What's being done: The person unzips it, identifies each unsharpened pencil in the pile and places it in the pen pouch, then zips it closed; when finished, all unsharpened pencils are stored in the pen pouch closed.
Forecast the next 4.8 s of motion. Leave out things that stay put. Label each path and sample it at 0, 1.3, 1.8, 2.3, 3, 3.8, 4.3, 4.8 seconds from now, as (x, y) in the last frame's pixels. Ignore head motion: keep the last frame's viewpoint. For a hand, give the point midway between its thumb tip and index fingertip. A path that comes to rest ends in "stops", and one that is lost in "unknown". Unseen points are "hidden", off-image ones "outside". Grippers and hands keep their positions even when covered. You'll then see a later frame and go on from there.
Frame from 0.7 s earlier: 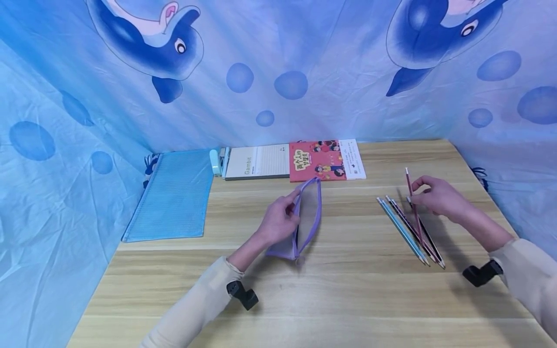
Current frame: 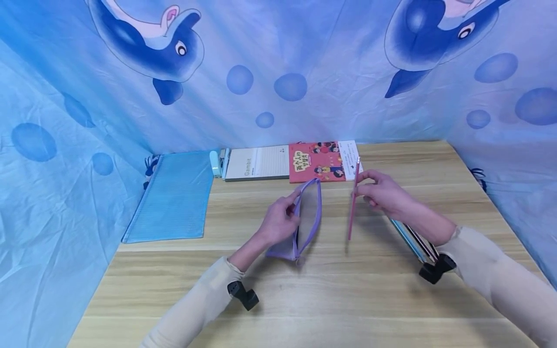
purple mesh pen pouch: (302, 222) (301, 221) (302, 222) (302, 223) (305, 223) (315, 210) (312, 212) (320, 213)
reddish-brown unsharpened pencil: (353, 200) (307, 212) (307, 213) (304, 214) hidden hidden hidden hidden
left hand: (293, 204) (293, 203) (293, 203) (294, 203) (297, 209) (266, 216) (276, 217) (275, 222)
right hand: (351, 187) (306, 205) (306, 208) (305, 208) (327, 192) (347, 196) (326, 206) (266, 214)

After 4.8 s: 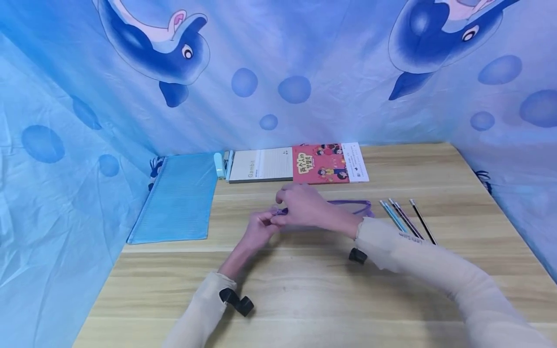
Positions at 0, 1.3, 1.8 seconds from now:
purple mesh pen pouch: (324, 215) (314, 212) (317, 202)
left hand: (279, 223) (274, 209) (271, 202)
right hand: (271, 215) (319, 198) (358, 190)

